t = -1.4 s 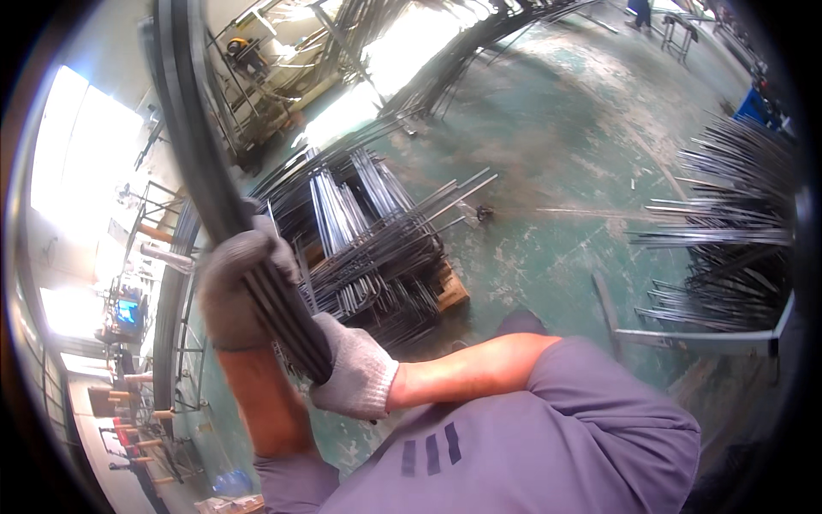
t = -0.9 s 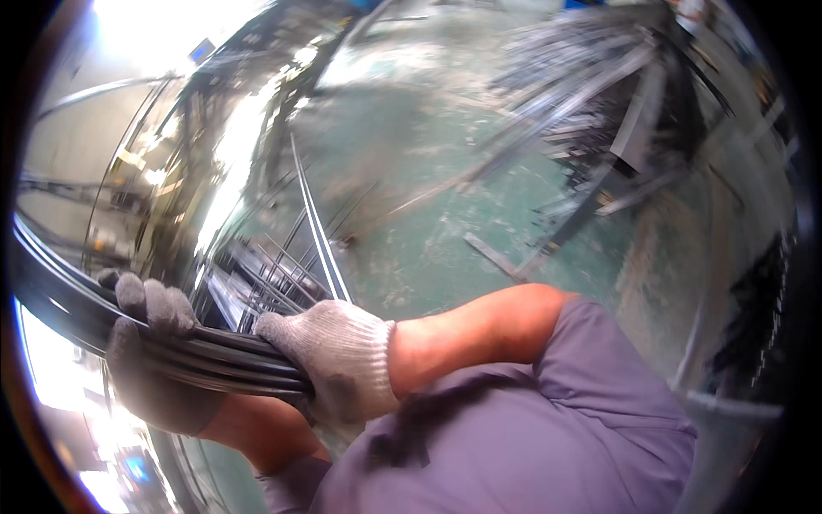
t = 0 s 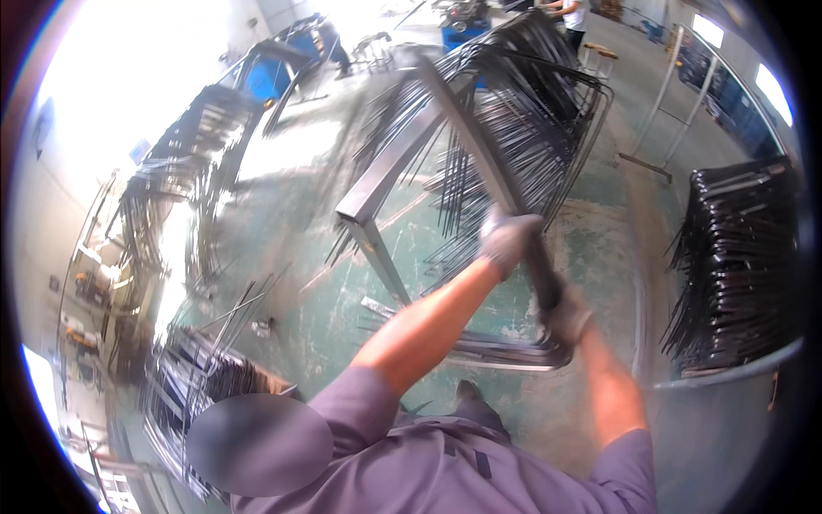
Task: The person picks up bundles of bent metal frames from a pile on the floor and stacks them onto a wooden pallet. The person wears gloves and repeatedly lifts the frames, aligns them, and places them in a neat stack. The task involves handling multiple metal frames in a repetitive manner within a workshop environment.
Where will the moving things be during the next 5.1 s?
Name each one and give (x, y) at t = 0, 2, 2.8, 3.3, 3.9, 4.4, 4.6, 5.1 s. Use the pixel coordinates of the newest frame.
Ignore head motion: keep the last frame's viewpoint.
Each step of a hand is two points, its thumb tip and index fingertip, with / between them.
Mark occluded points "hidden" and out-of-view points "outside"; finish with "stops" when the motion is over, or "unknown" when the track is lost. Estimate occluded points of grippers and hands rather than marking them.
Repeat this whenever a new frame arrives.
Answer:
bundle of bent metal frames: hidden (194, 386) (198, 432) (184, 436) (188, 408) (176, 390) (170, 384) (165, 387)
left hand: (539, 231)/(529, 225) (225, 467)/(227, 469) (204, 492)/(207, 487) (182, 496)/(184, 483) (180, 482)/(183, 476) (165, 446)/(166, 442) (185, 422)/(184, 420) (197, 403)/(200, 399)
right hand: (544, 316)/(548, 282) (203, 394)/(198, 383) (200, 444)/(199, 444) (200, 446)/(200, 447) (203, 372)/(208, 360) (205, 374)/(210, 368) (188, 387)/(196, 385) (175, 397)/(178, 397)

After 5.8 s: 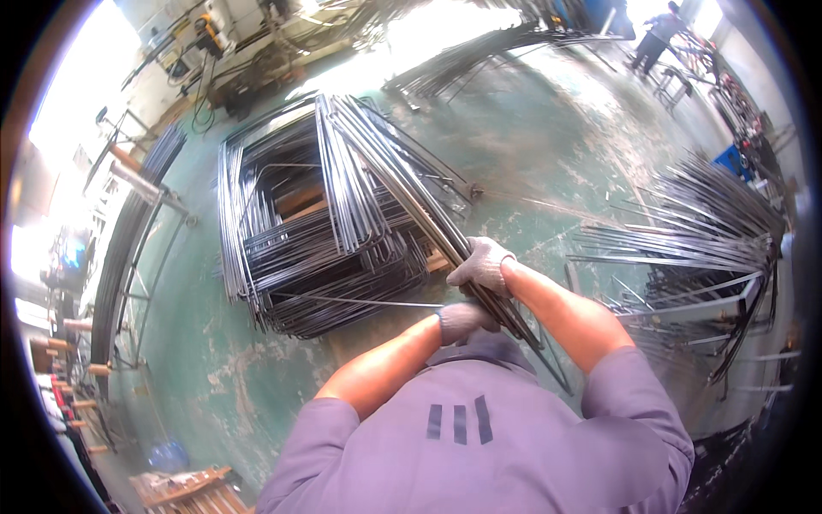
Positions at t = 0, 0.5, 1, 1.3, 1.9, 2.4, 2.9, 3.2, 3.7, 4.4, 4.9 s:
bundle of bent metal frames: (430, 225) (585, 267) (671, 312) (735, 321) (720, 306) (717, 320) (747, 329) (743, 313) (752, 294) hidden hidden
left hand: (495, 330)/(505, 319) (571, 214)/(595, 224) (682, 280)/(685, 262) (751, 334)/(756, 331) (748, 313)/(758, 306) (708, 347)/(720, 340) (721, 319)/(718, 316) (727, 234)/(726, 234) (726, 304)/(735, 291) (728, 315)/(726, 296) (723, 311)/(725, 295)
right hand: (453, 280)/(452, 263) (584, 350)/(585, 326) (649, 407)/(655, 389) (691, 405)/(703, 398) (709, 344)/(715, 341) (714, 340)/(729, 346) (734, 352)/(742, 352) (736, 332)/(749, 325) (752, 297)/(765, 295) (761, 262)/(767, 257) (660, 338)/(662, 335)

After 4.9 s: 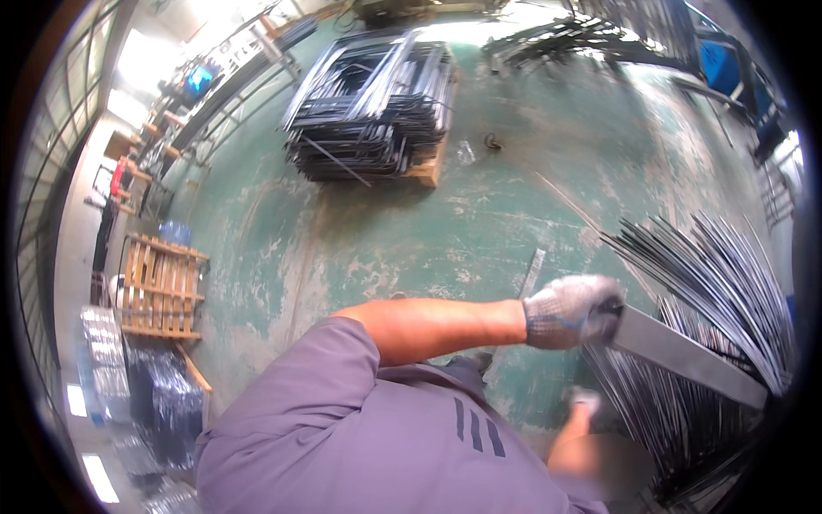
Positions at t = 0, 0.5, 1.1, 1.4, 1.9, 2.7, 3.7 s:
left hand: (597, 326)/(612, 299) (332, 263)/(336, 263) (273, 169)/(272, 168) (259, 159)/(260, 161) (230, 172)/(232, 172) (211, 141)/(213, 142) (261, 69)/(262, 72)
right hand: (577, 388)/(583, 389) (466, 336)/(471, 343) (393, 222)/(405, 224) (366, 161)/(379, 160) (314, 163)/(327, 162) (250, 105)/(259, 104) (334, 54)/(342, 66)

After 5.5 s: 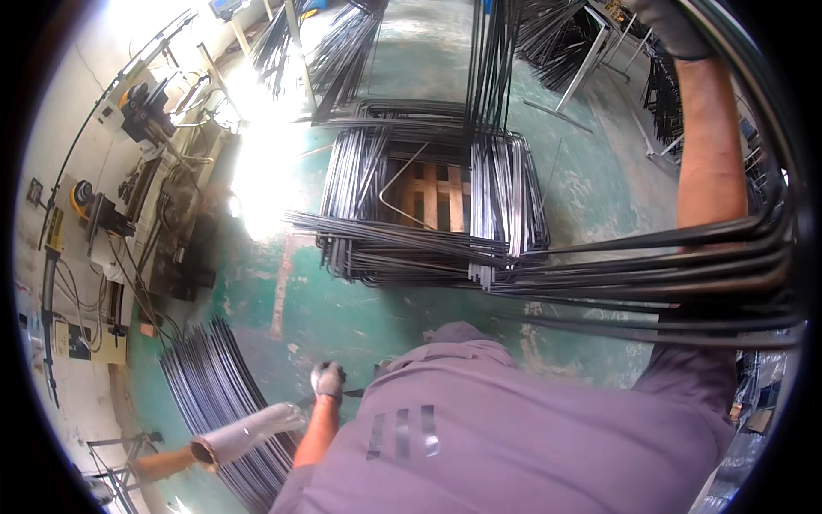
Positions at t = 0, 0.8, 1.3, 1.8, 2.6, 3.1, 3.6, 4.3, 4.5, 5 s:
bundle of bent metal frames: (726, 64) hidden hidden (759, 167) (670, 70) (630, 31) (611, 16) hidden hidden hidden
left hand: (336, 363)/(337, 362) (514, 277)/(507, 275) (599, 272)/(592, 271) (590, 197)/(587, 197) (586, 136)/(583, 136) (550, 84)/(547, 84) (561, 74)/(557, 76) (587, 126)/(584, 130) (600, 163)/(598, 166) (606, 162)/(604, 167)

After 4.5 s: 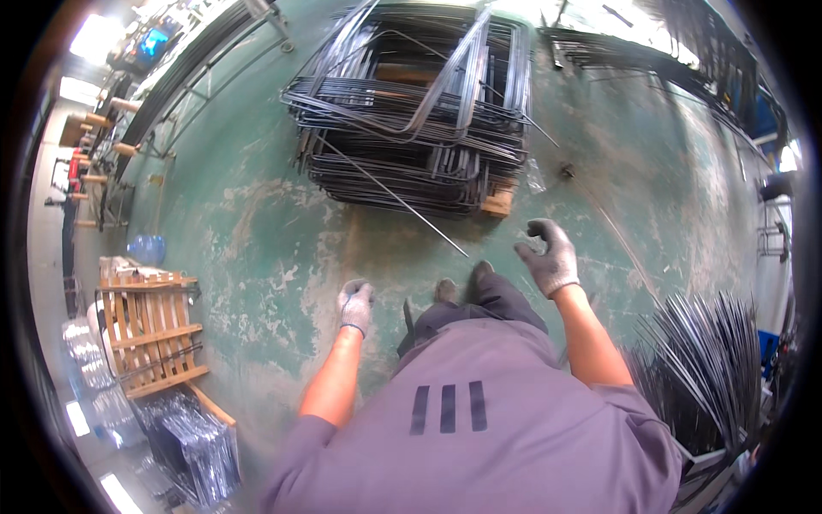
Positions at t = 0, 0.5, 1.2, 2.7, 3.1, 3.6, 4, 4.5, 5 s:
bundle of bent metal frames: (360, 122) (349, 120) (353, 144) (353, 265) (347, 330) (355, 449) (570, 469) (649, 493) (704, 467)
left hand: (370, 286)/(371, 283) (371, 304)/(372, 305) (364, 238)/(365, 240) (364, 274)/(369, 266) (270, 326)/(258, 304) (253, 496)/(274, 470) outside outside (532, 391)/(530, 381)
right hand: (522, 246)/(533, 224) (386, 161)/(392, 133) (391, 150)/(389, 144) (381, 275)/(382, 272) (395, 344)/(391, 340) (433, 483)/(435, 470) outside outside (555, 432)/(561, 431)

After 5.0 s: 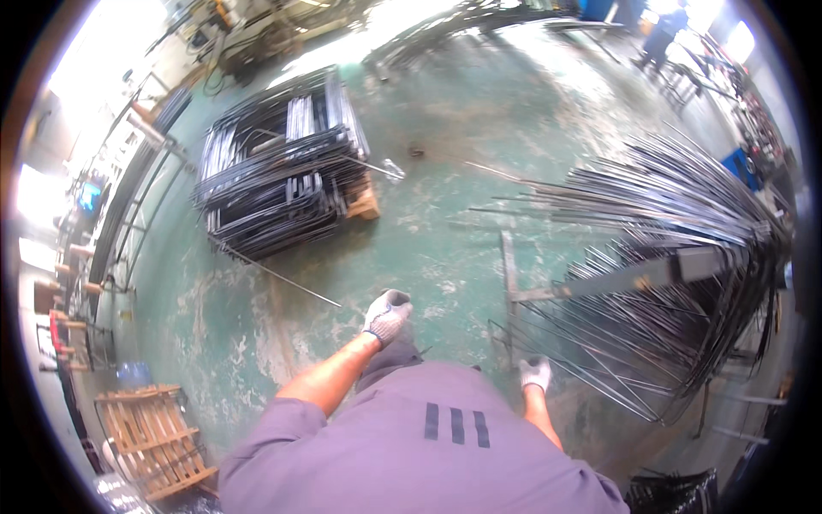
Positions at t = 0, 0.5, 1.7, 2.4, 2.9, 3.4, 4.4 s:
bundle of bent metal frames: (337, 109) (337, 109) (336, 109) (301, 74) (209, 50) (86, 88) (727, 369)
left hand: (408, 306)/(405, 300) (305, 249)/(305, 246) (323, 225)/(323, 229) (285, 197)/(291, 201) (194, 170)/(218, 153) (238, 220)/(257, 220) (477, 282)/(474, 284)
right hand: (522, 363)/(530, 360) (432, 210)/(446, 203) (336, 123)/(339, 127) (298, 79)/(303, 82) (200, 48)/(200, 54) (113, 31)/(110, 43) (704, 399)/(703, 389)

